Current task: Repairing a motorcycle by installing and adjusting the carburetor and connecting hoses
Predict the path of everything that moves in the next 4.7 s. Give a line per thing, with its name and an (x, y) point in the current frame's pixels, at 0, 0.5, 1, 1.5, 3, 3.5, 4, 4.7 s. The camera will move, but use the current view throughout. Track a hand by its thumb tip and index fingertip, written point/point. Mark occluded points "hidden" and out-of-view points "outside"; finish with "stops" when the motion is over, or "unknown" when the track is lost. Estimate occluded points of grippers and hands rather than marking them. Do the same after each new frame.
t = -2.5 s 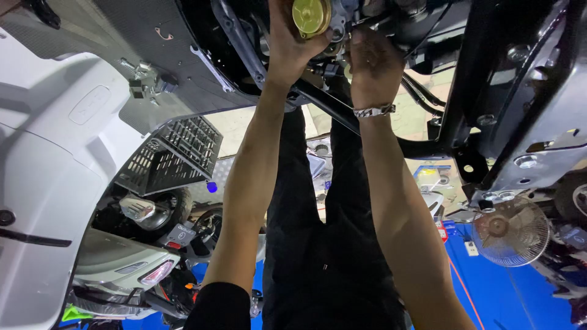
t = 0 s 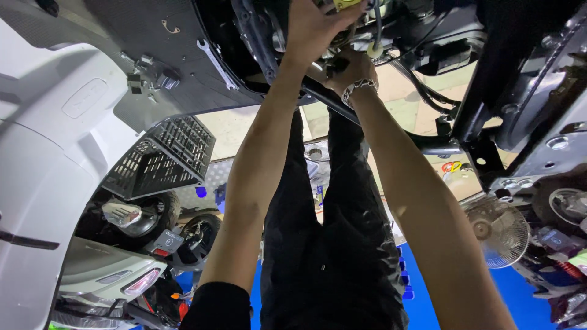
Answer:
silver carburetor with brass cap: (350, 7) (344, 0) (345, 1) (335, 1) outside stops
black wired choke unit: hidden hidden hidden hidden (403, 32) (383, 20) (379, 17) (372, 28)
left hand: (360, 10)/outside (357, 3)/outside (355, 4)/outside (345, 2)/outside (358, 19)/outside (357, 11)/outside (361, 11)/outside (371, 1)/outside
right hand: (326, 88)/(335, 61) (361, 78)/(356, 57) (361, 52)/(372, 37) (358, 16)/(346, 20) (388, 42)/(416, 38) (381, 33)/(396, 13) (374, 22)/outside (360, 26)/(372, 37)

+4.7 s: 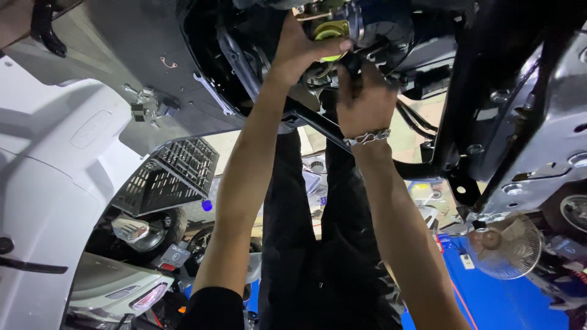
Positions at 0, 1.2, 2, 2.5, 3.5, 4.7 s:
silver carburetor with brass cap: (334, 32) (327, 44) (317, 35) (314, 49) (339, 58) (307, 82)
black wired choke unit: (352, 68) (336, 74) (333, 76) (324, 80) (338, 85) hidden
left hand: (349, 45)/(332, 9) (311, 15)/(314, 11) (296, 11)/(305, 15) (285, 26)/(287, 27) (338, 39)/(331, 4) (331, 65)/(315, 26)
right hand: (341, 67)/(353, 75) (325, 79)/(339, 76) (319, 81)/(334, 79) (314, 94)/(331, 79) (329, 92)/(336, 81) (319, 95)/(312, 102)

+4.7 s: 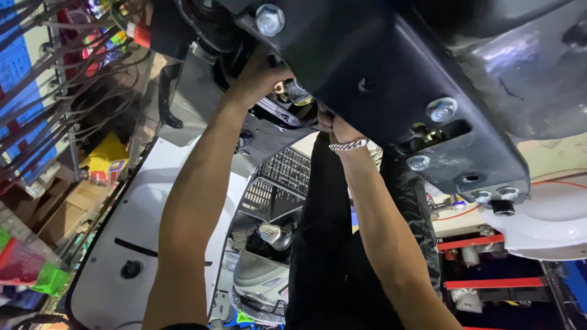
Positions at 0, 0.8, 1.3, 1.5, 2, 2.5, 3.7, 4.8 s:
silver carburetor with brass cap: (295, 90) (299, 71) (296, 70) (297, 70) (295, 72) (293, 72) (291, 65) (291, 62)
black wired choke unit: hidden (327, 88) (326, 88) (326, 86) (325, 85) (326, 86) (329, 73) (344, 76)
left hand: (300, 69)/(291, 36) (305, 69)/(307, 46) (305, 72)/(303, 43) (308, 72)/(306, 48) (297, 78)/(290, 36) (299, 78)/(299, 45) (296, 65)/(298, 39) (305, 58)/(283, 29)
right hand: (324, 93)/(323, 101) (334, 77)/(334, 101) (331, 79)/(333, 95) (331, 79)/(334, 101) (324, 87)/(321, 106) (328, 87)/(327, 104) (324, 84)/(333, 94) (356, 72)/(359, 80)

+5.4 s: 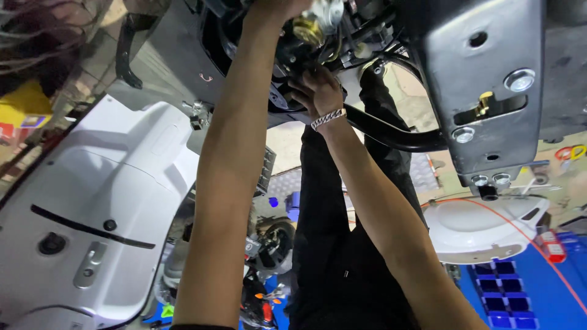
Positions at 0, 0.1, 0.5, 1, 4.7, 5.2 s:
silver carburetor with brass cap: (317, 18) (315, 18) (297, 23) stops
left hand: (341, 8)/(322, 18) (336, 6)/(318, 19) (289, 107)/(278, 88) (335, 328)/(331, 321) unknown
right hand: (330, 78)/(315, 74) (317, 76)/(316, 67) (324, 70)/(322, 68) (346, 264)/(342, 251) (413, 246)/(412, 242) (414, 245)/(414, 240)

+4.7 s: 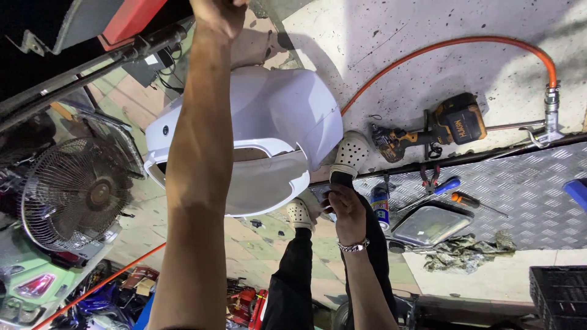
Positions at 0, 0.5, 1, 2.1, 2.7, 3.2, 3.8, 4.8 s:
right hand: (331, 195)/(333, 186) (329, 196)/(330, 187) (325, 194)/(326, 186) outside outside outside outside outside

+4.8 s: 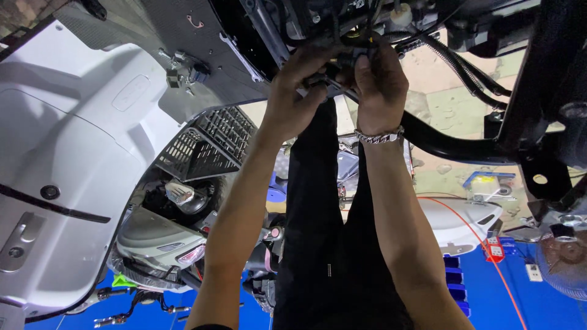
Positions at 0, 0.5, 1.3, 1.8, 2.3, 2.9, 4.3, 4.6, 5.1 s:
black wired choke unit: (349, 62) (348, 63) (352, 62) (353, 60) (356, 56) (352, 43) (361, 54) (356, 50) (347, 34)
left hand: (320, 89)/(335, 50) (326, 96)/(333, 55) (325, 100)/(322, 59) (325, 78)/(340, 49) (325, 77)/(340, 47) (338, 69)/(334, 38) (288, 79)/(284, 61) (296, 77)/(293, 61) (330, 67)/(322, 27)
right hand: (359, 58)/(368, 38) (358, 62)/(367, 38) (364, 59)/(366, 43) (361, 62)/(382, 28) (367, 50)/(370, 35) (363, 30)/(367, 26) (367, 47)/(372, 30) (363, 57)/(372, 33) (363, 52)/(365, 39)

